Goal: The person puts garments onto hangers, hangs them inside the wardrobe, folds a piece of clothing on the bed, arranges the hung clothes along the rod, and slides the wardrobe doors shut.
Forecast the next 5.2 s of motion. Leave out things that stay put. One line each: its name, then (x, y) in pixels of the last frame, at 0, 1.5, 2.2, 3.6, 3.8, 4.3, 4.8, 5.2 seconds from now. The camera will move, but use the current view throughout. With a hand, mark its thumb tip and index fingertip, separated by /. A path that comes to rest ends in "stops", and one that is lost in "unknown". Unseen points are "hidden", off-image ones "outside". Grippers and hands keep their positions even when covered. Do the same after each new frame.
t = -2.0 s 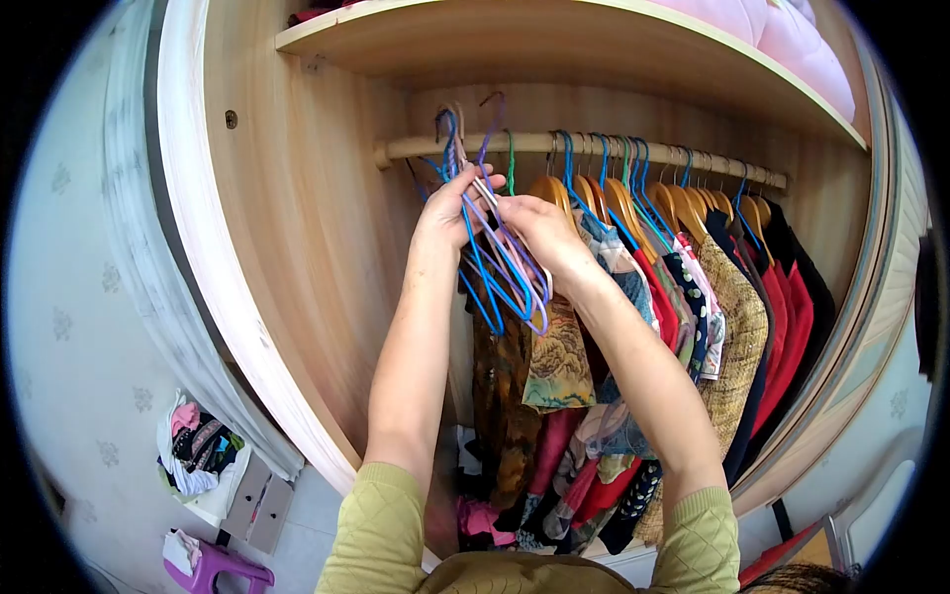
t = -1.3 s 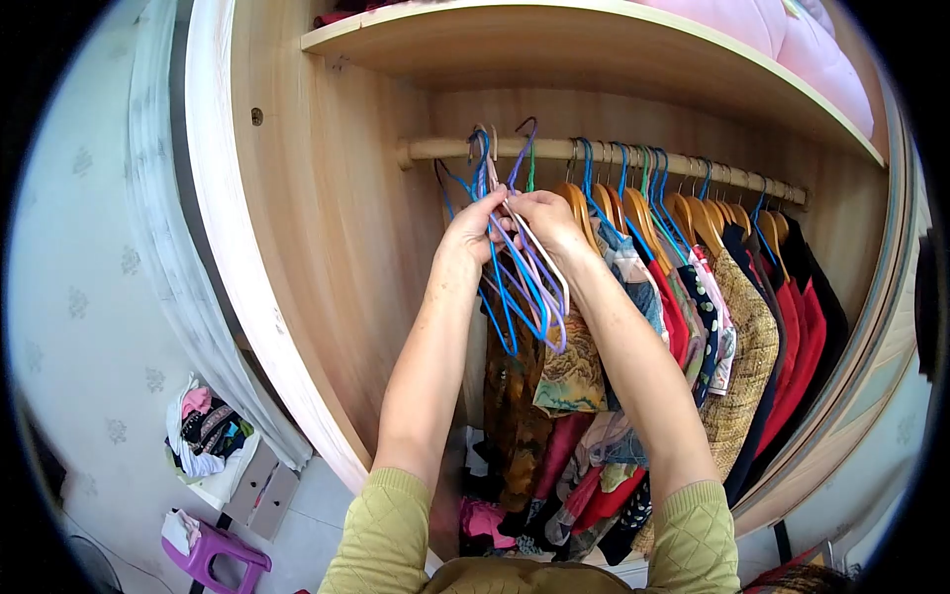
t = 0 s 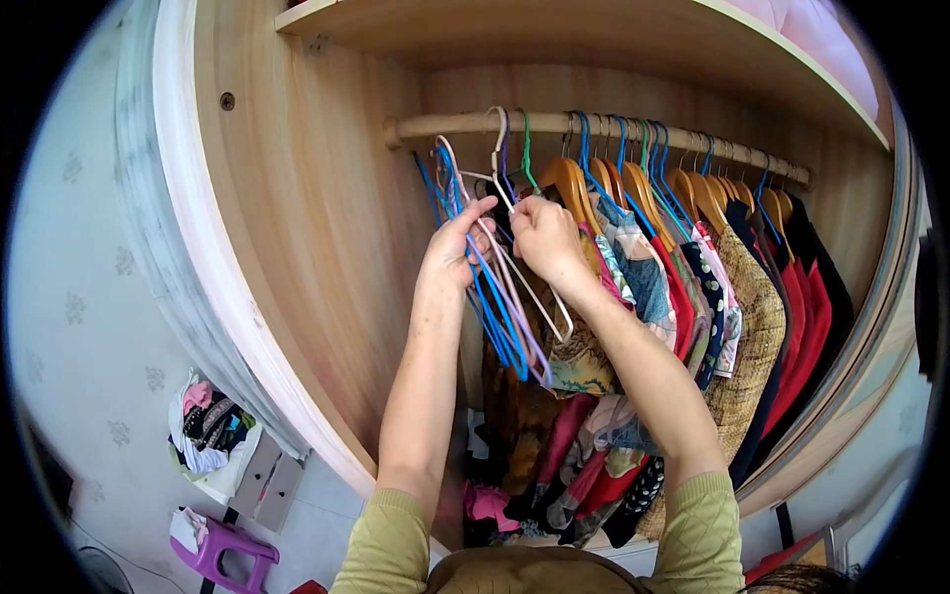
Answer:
white wire hanger: (522, 260) (473, 240) stops
pale pink hanger: (502, 282) (488, 294) (478, 235) (480, 228) stops
blue and lavender hanger pair: (494, 294) (496, 321) (485, 364) (484, 304) (466, 254) (454, 223) stops
bright blue hanger: (479, 294) (474, 313) (475, 360) (476, 397) (472, 412) (455, 409) (444, 341) (442, 267)
left hand: (474, 201)/(492, 203) (455, 216)/(482, 221) (456, 277)/(481, 289) (442, 335)/(471, 340) (454, 361)/(479, 368) (437, 366)/(468, 375) (407, 291)/(449, 298) (443, 276)/(453, 265)
right hand: (517, 213)/(515, 216) (472, 263)/(467, 249) (483, 213)/(485, 204) (489, 323)/(478, 312) (463, 256)/(460, 249) (451, 213)/(454, 217) (459, 432)/(462, 378) (459, 345)/(459, 306)

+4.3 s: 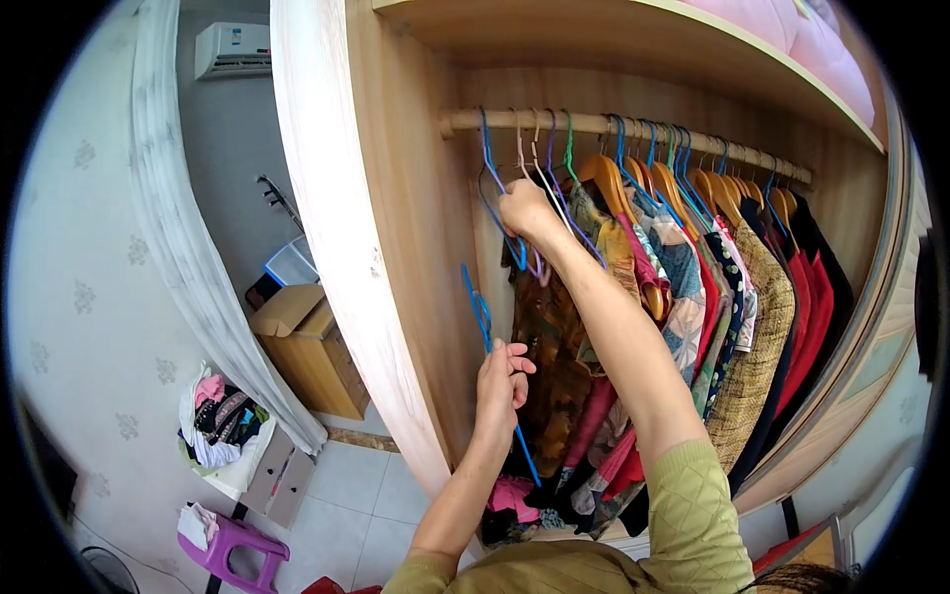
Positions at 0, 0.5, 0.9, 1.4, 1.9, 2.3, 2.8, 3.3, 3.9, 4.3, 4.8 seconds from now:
white wire hanger: (549, 193) (549, 193) (549, 193) (575, 215) (562, 195) (569, 184) (568, 470) (491, 495) (417, 510) (379, 515) (300, 384)
bright blue hanger: (503, 386) (500, 317) (500, 248) (486, 217) (477, 219) (476, 210) (463, 215) (463, 215) (463, 215) hidden hidden
left hand: (495, 340)/(522, 350) (474, 266)/(512, 274) (518, 249)/(520, 242) (496, 187)/(504, 186) (488, 198)/(495, 201) (515, 264)/(489, 249) (560, 478)/(572, 479) (514, 571)/(516, 577) (394, 533)/(395, 537) (373, 493)/(377, 497) (321, 424)/(327, 425)
right hand: (506, 199)/(506, 204) (527, 397)/(533, 344) (534, 311)/(533, 276) (585, 211)/(583, 208) (579, 213)/(587, 207) (588, 232)/(593, 227) (592, 552)/(596, 534) outside (410, 561)/(414, 561) (379, 536)/(386, 537) (313, 444)/(319, 444)

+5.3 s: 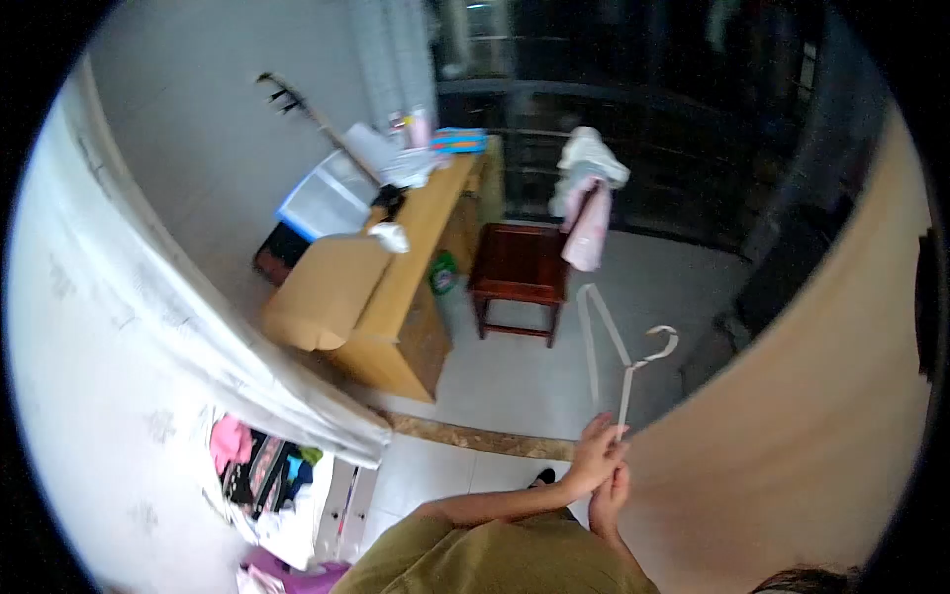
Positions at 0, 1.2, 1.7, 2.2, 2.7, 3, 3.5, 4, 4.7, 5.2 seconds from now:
white wire hanger: (612, 364) (710, 209) (702, 128) (688, 78) (700, 57) (682, 43) (688, 56) (732, 83) (738, 93) hidden
sliding glass window: (668, 59) (668, 59) (668, 59) (668, 59) (728, 54) (713, 52) (722, 69) (775, 84) (815, 89) (815, 89)
left hand: (622, 444)/(621, 422) (720, 215)/(714, 213) (720, 150)/(714, 149) (706, 101)/(699, 94) (718, 82)/(710, 75) (702, 66)/(694, 61) (712, 82)/(702, 76) (745, 100)/(739, 98) (745, 112)/(744, 115) (770, 112)/(769, 114)
right hand: (606, 468)/(604, 457) (714, 232)/(714, 234) (722, 159)/(721, 158) (740, 111)/(741, 110) (795, 106)/(802, 109) (792, 92)/(798, 94) (819, 115)/(823, 111) (820, 127)/(826, 122) (745, 98)/(749, 100) (772, 118)/(776, 115)

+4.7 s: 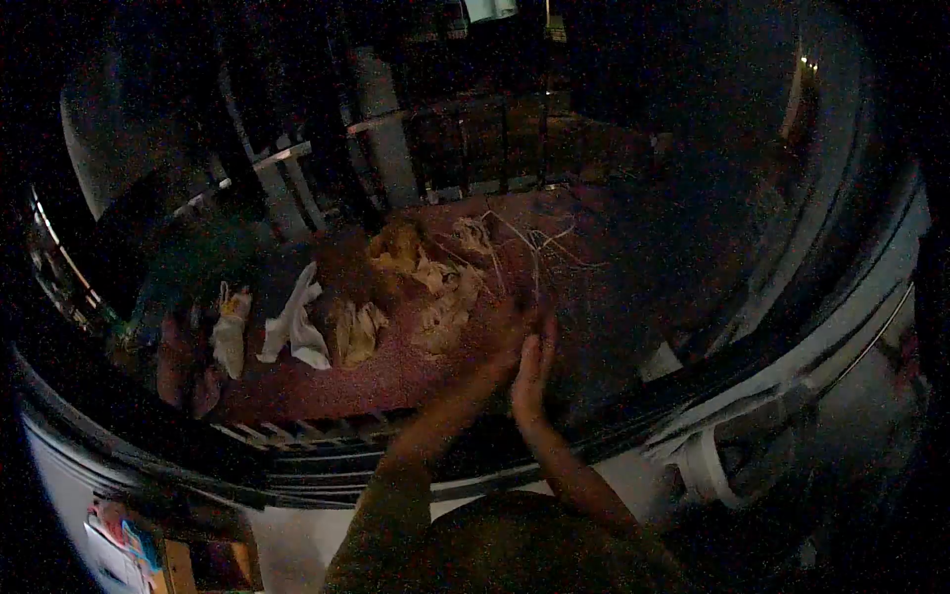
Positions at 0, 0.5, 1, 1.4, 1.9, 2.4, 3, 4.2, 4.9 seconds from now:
sliding glass window: (846, 223) (846, 223) (734, 267) (426, 292) (249, 448) hidden hidden hidden hidden
left hand: (541, 346)/(543, 339) (631, 388)/(630, 366) (664, 468)/(662, 429) (378, 469)/(361, 427) (272, 586)/(255, 575) outside unknown
right hand: (526, 354)/(549, 327) (631, 443)/(655, 415) (624, 466)/(649, 439) (408, 500)/(407, 465) (259, 493)/(241, 471) (241, 561)/(228, 544) unknown

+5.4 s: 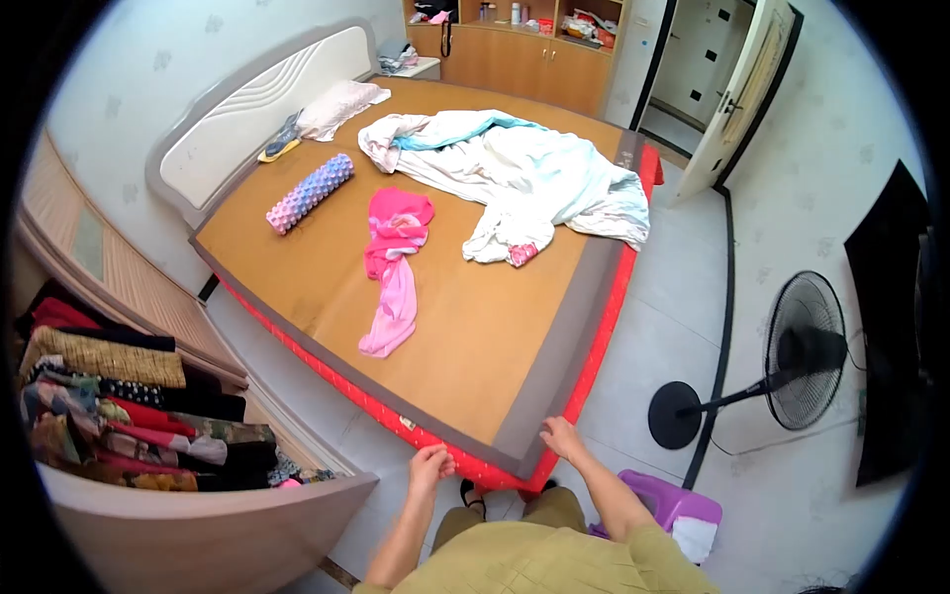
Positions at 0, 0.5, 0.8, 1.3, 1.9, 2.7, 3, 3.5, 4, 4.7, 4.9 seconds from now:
white garment with pink patch: (508, 238) (508, 238) (508, 239) (519, 363) (466, 440) (400, 578) (440, 551) (345, 528) (318, 483) (290, 439) (282, 469)
left hand: (442, 452)/(444, 448) (515, 441)/(518, 441) (524, 439)/(525, 444) (508, 369)/(512, 372) (544, 485)/(536, 463) outside/(361, 587) (397, 590)/(387, 559) (317, 554)/(293, 544) (298, 498)/(299, 488) (283, 447)/(290, 447) (273, 479)/(279, 482)
right hand: (543, 433)/(546, 422) (518, 261)/(523, 246) (514, 260)/(518, 255) (537, 380)/(536, 376) (493, 429)/(471, 435) (473, 518)/(467, 509) (427, 512)/(410, 535) (331, 486)/(312, 507) (320, 453)/(317, 467) (277, 409)/(286, 412) (273, 445)/(278, 449)

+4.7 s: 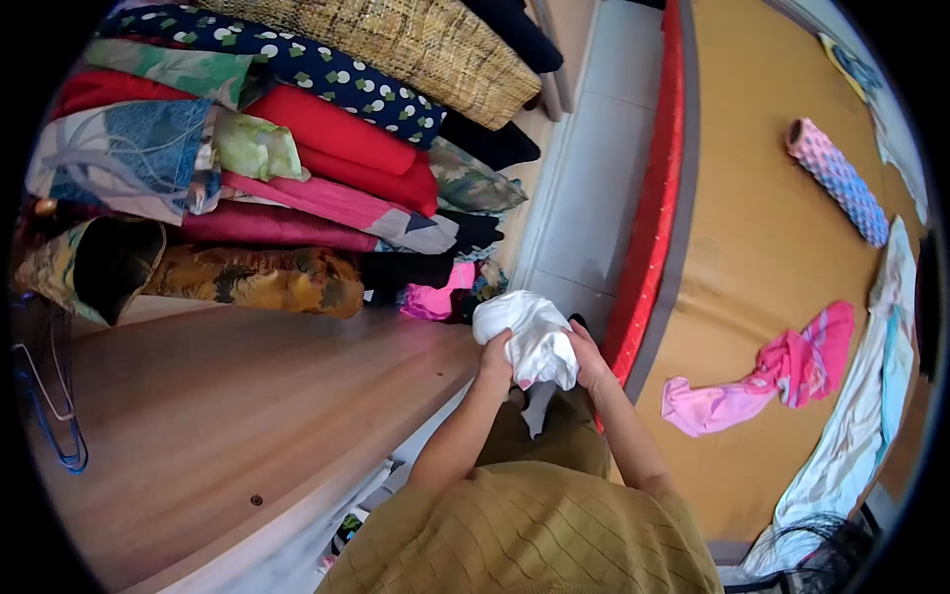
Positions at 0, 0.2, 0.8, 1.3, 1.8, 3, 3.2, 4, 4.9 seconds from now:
dark purple hanger: hidden hidden hidden hidden hidden (30, 311) (30, 311) (30, 311) (28, 331)
white garment with pink patch: (527, 337) (481, 317) (437, 305) (446, 297) hidden hidden hidden hidden hidden
pink patterned scarf: (775, 374) (775, 374) (775, 374) (775, 374) (775, 374) (549, 272) (520, 213) (285, 300) (356, 414)
left hand: (510, 329)/(515, 326) (460, 311)/(462, 310) (417, 304)/(425, 303) (440, 288)/(441, 289) (495, 278)/(486, 268) (331, 575)/(336, 552) (292, 383)/(290, 340) (144, 396)/(115, 353) (285, 449)/(272, 433)
right hand: (562, 329)/(561, 321) (506, 300)/(505, 294) (453, 299)/(446, 279) (466, 287)/(467, 274) (684, 336)/(704, 327) (653, 251)/(672, 215) (762, 157)/(750, 135) (319, 128)/(298, 122) (21, 317)/(20, 309)

